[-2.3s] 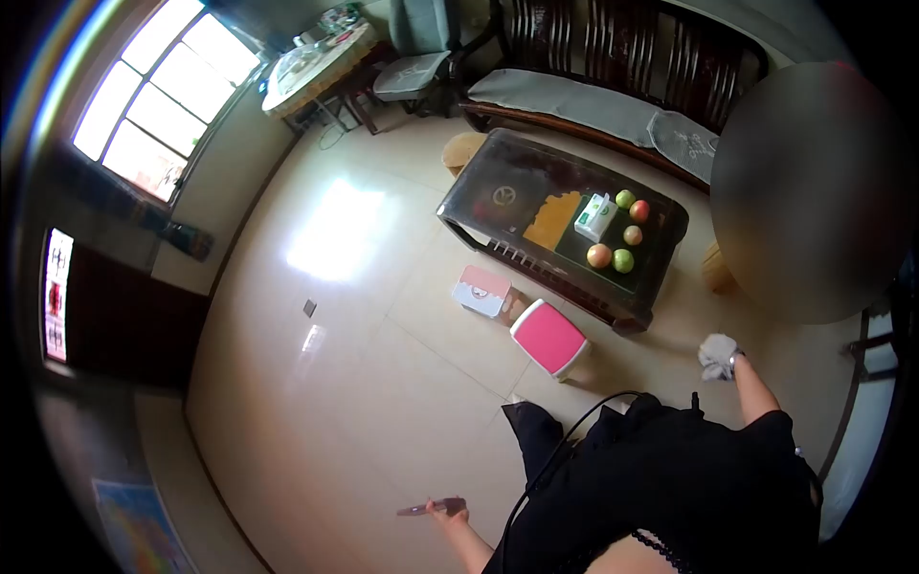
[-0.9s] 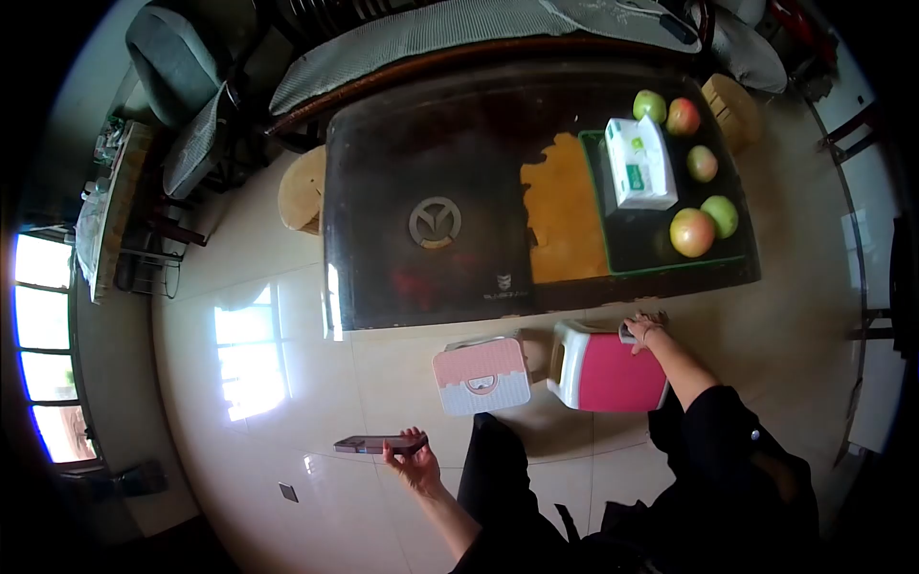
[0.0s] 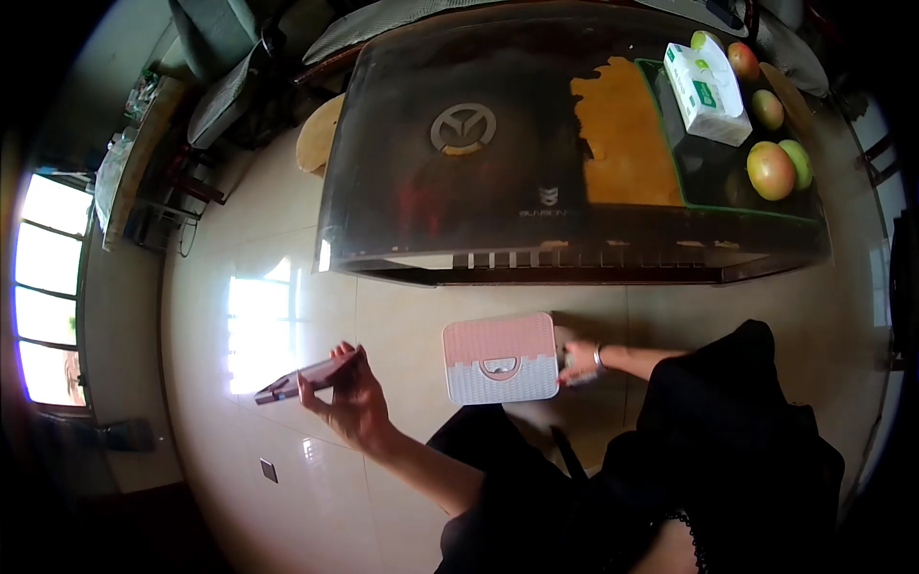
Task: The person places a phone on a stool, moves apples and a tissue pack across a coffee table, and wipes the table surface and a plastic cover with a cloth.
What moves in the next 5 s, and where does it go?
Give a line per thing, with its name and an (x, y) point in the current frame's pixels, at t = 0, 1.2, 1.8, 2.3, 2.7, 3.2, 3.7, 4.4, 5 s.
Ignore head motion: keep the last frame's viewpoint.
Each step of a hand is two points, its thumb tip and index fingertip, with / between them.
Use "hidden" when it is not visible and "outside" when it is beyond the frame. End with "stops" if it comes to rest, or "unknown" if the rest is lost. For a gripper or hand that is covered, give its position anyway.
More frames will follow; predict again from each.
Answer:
black smartphone: (310, 377) (384, 428) (388, 396) (395, 406) (395, 406) (395, 406) (374, 443) (364, 444) (364, 444)
light grey cloth: (580, 376) (628, 357) (777, 400) (803, 318) (704, 206) (704, 198) (701, 200) (534, 168) (312, 245)
pale pink and white stool: (500, 359) (403, 402) (403, 402) (403, 402) (403, 402) (400, 403) (380, 431) stops
left hand: (299, 380)/(331, 349) (402, 437)/(401, 442) (419, 415)/(376, 437) (371, 372)/(314, 379) (408, 454)/(429, 439) (376, 441)/(385, 422) (370, 471)/(371, 450) (310, 281)/(309, 279) (307, 255)/(310, 240)
right hand: (555, 380)/(562, 352) (611, 351)/(606, 344) (804, 375)/(797, 364) (838, 280)/(825, 255) (731, 170)/(727, 151) (715, 200)/(715, 166) (718, 202)/(713, 165) (537, 223)/(534, 154) (323, 265)/(306, 239)

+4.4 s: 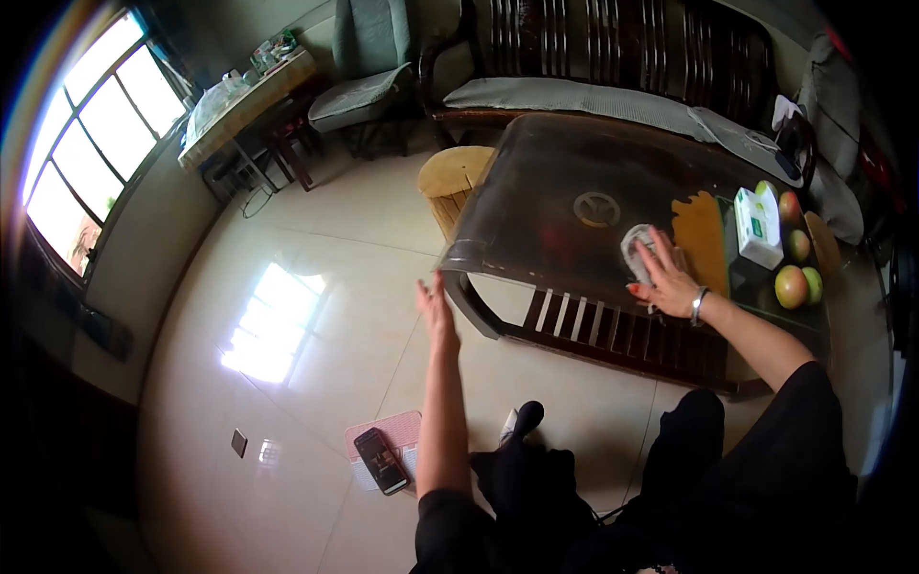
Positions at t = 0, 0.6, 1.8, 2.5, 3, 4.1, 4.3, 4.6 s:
light grey cloth: (639, 251) (447, 248) (444, 275) (482, 223) (501, 181) (681, 162) (533, 170) (558, 221)
left hand: (431, 275)/(418, 278) (441, 252)/(443, 243) (418, 275)/(448, 257) (462, 280)/(467, 273) (462, 289)/(471, 282) stops
right hand: (632, 290)/(640, 243) (451, 267)/(441, 242) (458, 278)/(440, 264) (485, 225)/(479, 229) (497, 182)/(497, 184) (670, 175)/(675, 161) (534, 194)/(530, 174) (577, 254)/(556, 232)

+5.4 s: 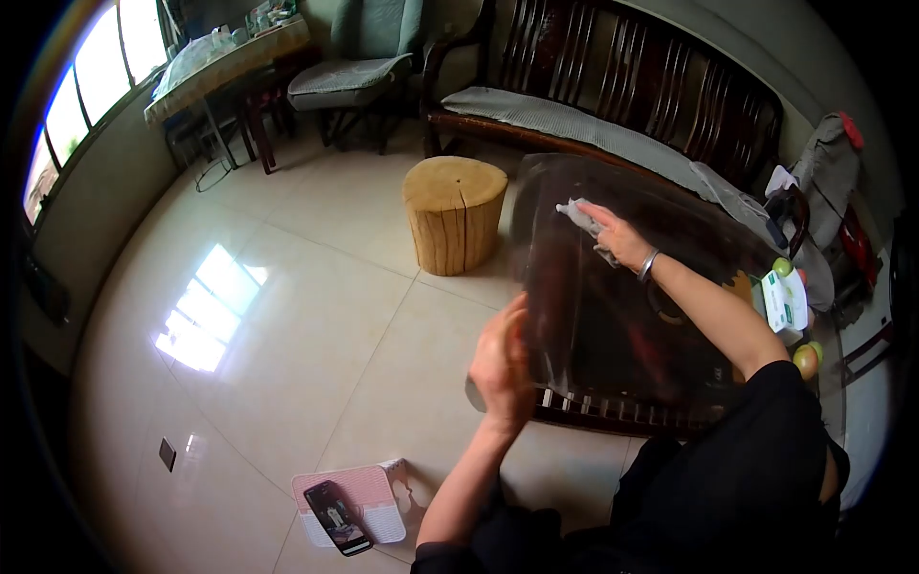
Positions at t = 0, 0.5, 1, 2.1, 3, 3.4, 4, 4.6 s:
light grey cloth: (582, 218) (707, 235) (634, 215) (587, 299) (595, 268) (598, 256) (595, 261) (594, 263)
clear plastic table cover: (668, 301) (715, 310) (714, 312) (714, 300) (660, 303) (630, 292) stops
left hand: (514, 330)/(520, 312) (645, 403)/(648, 374) (652, 401)/(649, 376) (646, 398)/(644, 378) (662, 352)/(651, 352) (493, 359)/(458, 344) (367, 560)/(340, 552) (366, 568)/(329, 556)
right hand: (594, 232)/(577, 205) (718, 266)/(711, 227) (642, 239)/(631, 208) (623, 322)/(601, 318) (661, 259)/(640, 239) (640, 294)/(606, 274) (633, 295)/(601, 275) (629, 295)/(598, 275)

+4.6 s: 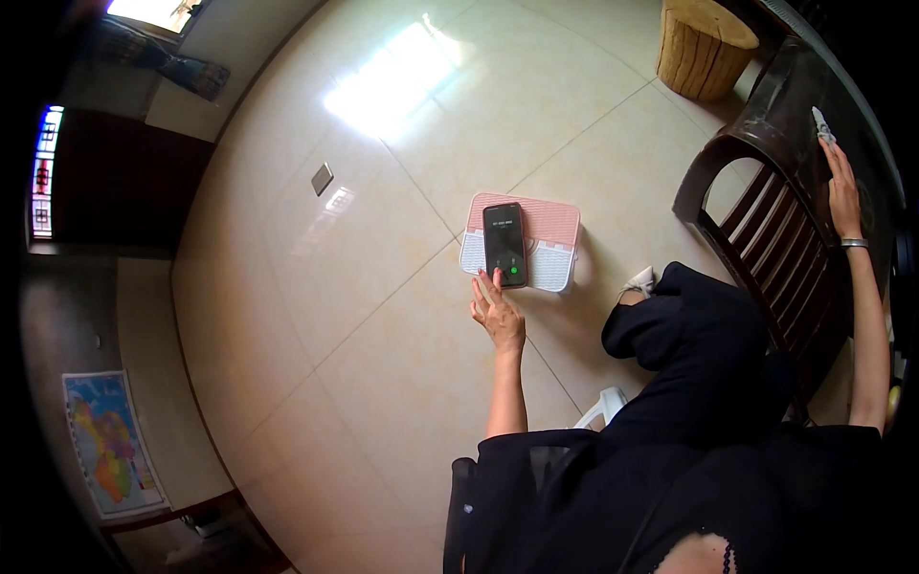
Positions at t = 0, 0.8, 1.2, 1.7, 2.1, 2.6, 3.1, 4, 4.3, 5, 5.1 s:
light grey cloth: (823, 128) (822, 127) (823, 128) (823, 128) (827, 150) hidden hidden (873, 277) (881, 293) (855, 102) hidden
left hand: (503, 304)/(479, 272) (506, 312)/(472, 286) (555, 325)/(523, 298) (594, 291)/(571, 255) (565, 270)/(531, 242) (522, 266)/(488, 245) (523, 258)/(490, 237) (835, 229)/(841, 171) (825, 223)/(820, 171) (831, 233)/(832, 184) (831, 232)/(832, 185)
right hand: (839, 176)/(823, 139) (838, 176)/(824, 140) (837, 177)/(823, 138) (835, 179)/(821, 139) (842, 210)/(828, 167) unknown

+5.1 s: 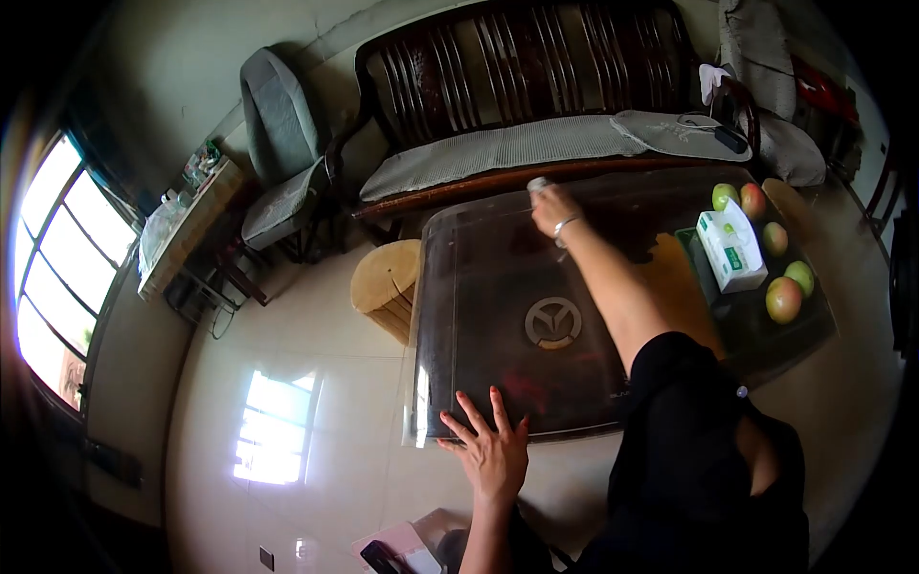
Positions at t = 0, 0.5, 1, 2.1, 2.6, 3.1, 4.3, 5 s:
light grey cloth: (540, 187) (667, 214) (690, 311) (430, 460) (475, 447) (486, 442) (589, 289) (618, 329)
left hand: (523, 422)/(490, 393) (524, 422)/(490, 393) (523, 420)/(489, 393) (367, 437)/(352, 421) (414, 413)/(423, 415) (435, 415)/(425, 409) (505, 407)/(472, 391) (573, 460)/(561, 467)
right hand: (536, 208)/(536, 204) (647, 233)/(662, 216) (679, 346)/(681, 316) (422, 447)/(390, 434) (458, 458)/(442, 419) (505, 440)/(481, 406) (605, 294)/(586, 277) (723, 427)/(718, 425)

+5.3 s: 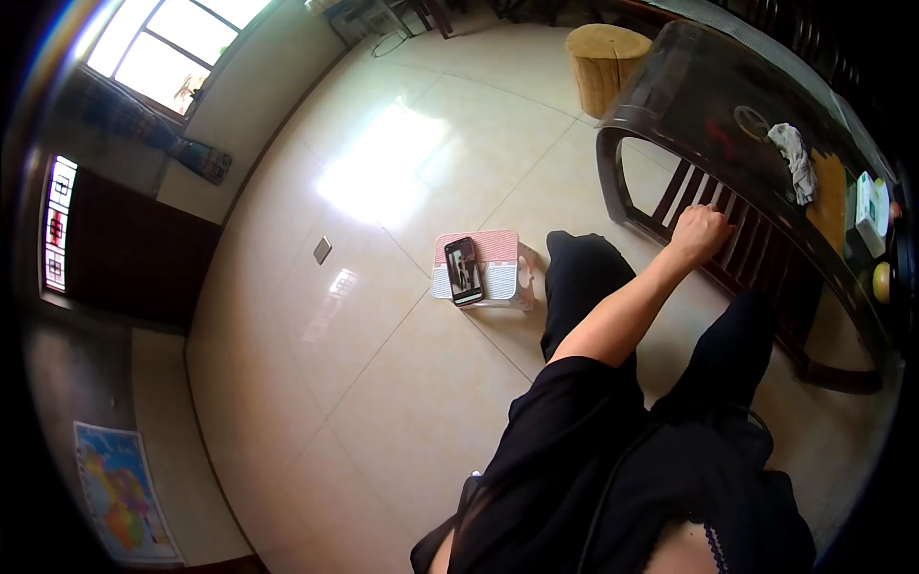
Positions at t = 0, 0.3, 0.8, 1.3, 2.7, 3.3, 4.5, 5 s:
light grey cloth: (794, 161) (794, 161) (794, 161) (794, 161) (794, 161) (794, 153) (751, 151) (828, 225)
left hand: (733, 230)/(715, 232) (738, 233)/(721, 232) (752, 263)/(734, 265) (737, 289)/(729, 292) (748, 377)/(749, 374) (721, 165)/(722, 154) (727, 155)/(717, 120) (728, 155)/(717, 120)
right hand: (781, 352)/(775, 350) (782, 363)/(772, 361) (778, 381)/(755, 385) (782, 296)/(773, 301) (781, 421)/(779, 407) (760, 158)/(765, 129) (754, 175)/(755, 158) unknown

